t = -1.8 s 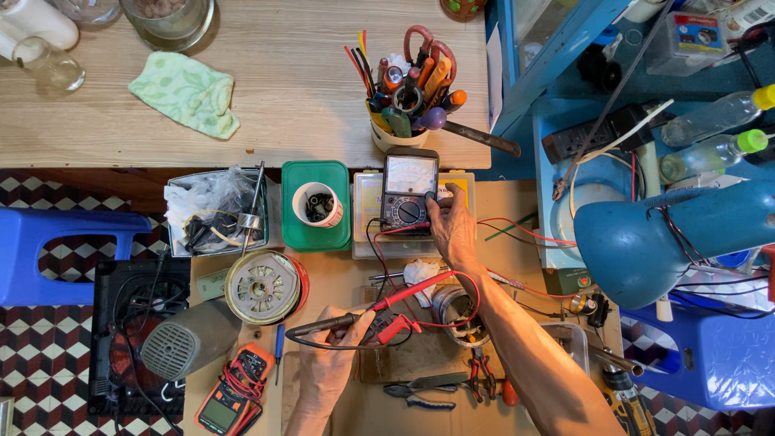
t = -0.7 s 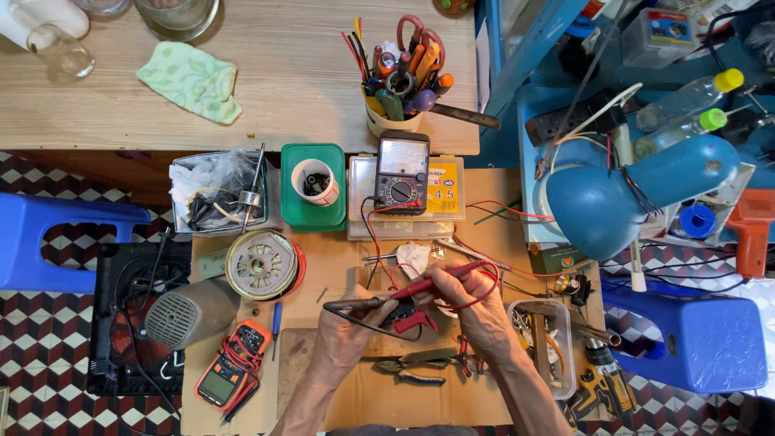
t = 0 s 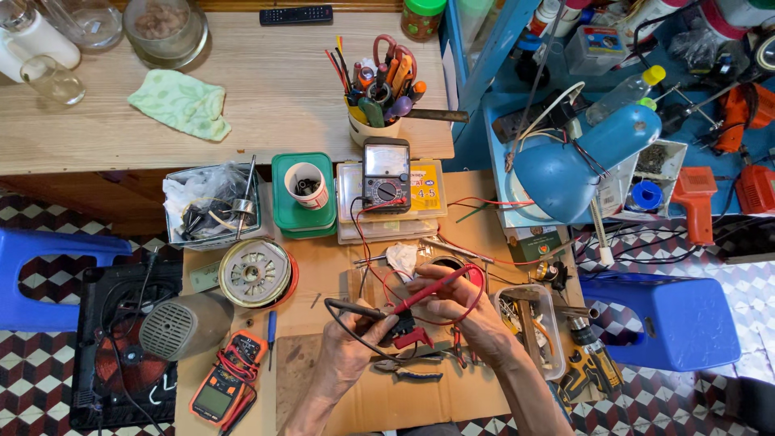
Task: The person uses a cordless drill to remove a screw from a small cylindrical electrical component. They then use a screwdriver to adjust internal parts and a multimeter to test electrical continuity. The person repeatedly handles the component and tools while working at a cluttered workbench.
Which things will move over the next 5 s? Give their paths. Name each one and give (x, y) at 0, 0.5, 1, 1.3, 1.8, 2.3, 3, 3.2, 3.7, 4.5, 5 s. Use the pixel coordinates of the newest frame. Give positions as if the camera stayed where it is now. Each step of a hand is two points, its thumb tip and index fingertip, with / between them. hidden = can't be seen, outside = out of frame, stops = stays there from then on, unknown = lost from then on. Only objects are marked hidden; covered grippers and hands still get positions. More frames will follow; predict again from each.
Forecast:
red multimeter probe: (426, 292) (410, 285) (415, 284) (407, 284) (403, 281) (411, 288) (411, 289) (411, 289) (410, 290) (411, 288) (444, 301)
black multimeter probe: (357, 310) (336, 304) (333, 302) (323, 306) (324, 303) (324, 301) (323, 303) (324, 303) (325, 302) (326, 299) (358, 300)
black switch with red trigger: (406, 332) (390, 327) (390, 322) (386, 323) (386, 319) (386, 321) (386, 322) (386, 323) (386, 323) (388, 320) (413, 331)
left hand: (389, 323)/(387, 317) (373, 317)/(369, 319) (373, 313)/(373, 307) (366, 314)/(367, 309) (368, 308)/(364, 312) (366, 310)/(366, 310) (365, 312)/(364, 311) (365, 313)/(364, 311) (365, 312)/(365, 311) (368, 311)/(367, 308) (397, 320)/(393, 317)
right hand: (435, 305)/(424, 277) (453, 245)/(424, 265) (432, 219)/(430, 221) (406, 192)/(414, 185) (404, 192)/(412, 190) (405, 193)/(412, 190) (406, 192)/(411, 190) (406, 192)/(411, 190) (406, 192)/(411, 190) (446, 217)/(444, 217) (538, 307)/(523, 303)

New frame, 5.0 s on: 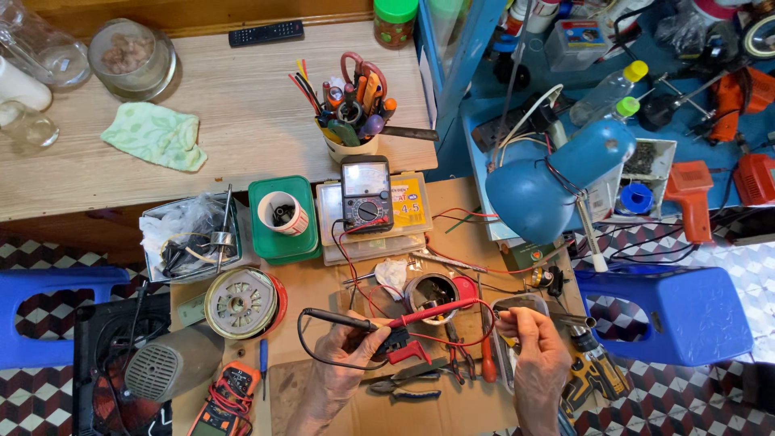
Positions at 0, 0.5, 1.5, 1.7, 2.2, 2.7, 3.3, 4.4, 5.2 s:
red multimeter probe: (430, 312) (469, 331) (517, 370) (517, 339) (518, 309) (518, 327) (503, 334) (497, 333) (488, 329)
black multimeter probe: (341, 319) (367, 348) (507, 370) (506, 340) (509, 315) (507, 333) (496, 344) (482, 339) (475, 338)
black switch with red trigger: (400, 346) (395, 355) (438, 284) (442, 278) (441, 279) (441, 284) (436, 289) (440, 298) (436, 302)
left hand: (383, 336)/(379, 333) (387, 348)/(385, 341) (438, 301)/(429, 276) (445, 297)/(433, 272) (439, 301)/(439, 277) (436, 300)/(439, 284) (430, 306)/(433, 284) (438, 317)/(433, 288) (432, 317)/(436, 293)
right hand: (526, 313)/(511, 309) (472, 347)/(467, 339) (498, 374)/(498, 348) (493, 340)/(493, 320) (505, 321)/(502, 304) (502, 336)/(497, 321) (486, 345)/(486, 323) (481, 343)/(473, 327) (472, 341)/(464, 327)

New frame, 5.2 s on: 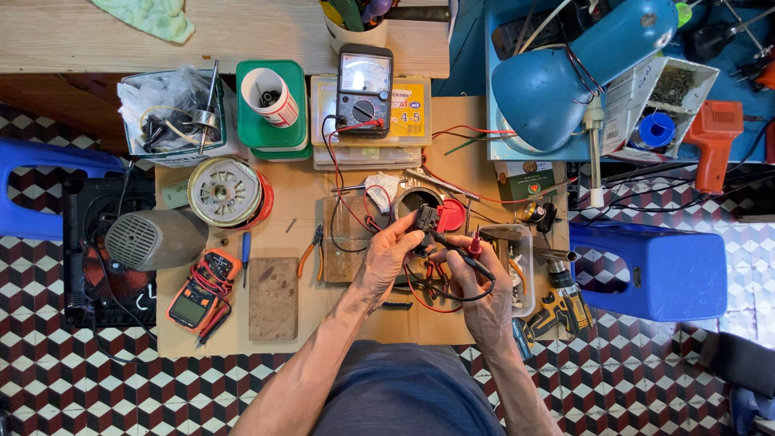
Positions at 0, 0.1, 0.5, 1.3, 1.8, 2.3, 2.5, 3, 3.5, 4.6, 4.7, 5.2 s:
red multimeter probe: (475, 246) (476, 247) (468, 244) (445, 227) (418, 224) (408, 214) (406, 213) (476, 227) (465, 251) (450, 251) (449, 250) (442, 254)
black multimeter probe: (460, 253) (462, 254) (457, 252) (425, 233) (395, 232) (386, 228) (387, 227) (388, 216) (389, 220) stops
black switch with red trigger: (427, 219) (428, 219) (425, 219) (419, 226) hidden hidden hidden (415, 234) (417, 237) stops
left hand: (420, 232)/(429, 211) (420, 231)/(429, 212) (420, 235)/(422, 207) (429, 238)/(422, 214) (396, 236)/(394, 219) (397, 236)/(392, 212) (399, 231)/(394, 212) (399, 227)/(397, 219) (402, 229)/(400, 220) (400, 234)/(397, 224) stops
right hand: (456, 255)/(451, 242) (457, 256)/(451, 242) (449, 253)/(445, 239) (422, 226)/(437, 227) (406, 229)/(409, 223) (400, 224)/(404, 220) (397, 223)/(403, 218) (468, 235)/(479, 209) (473, 268)/(480, 243) (427, 245)/(428, 240) stops

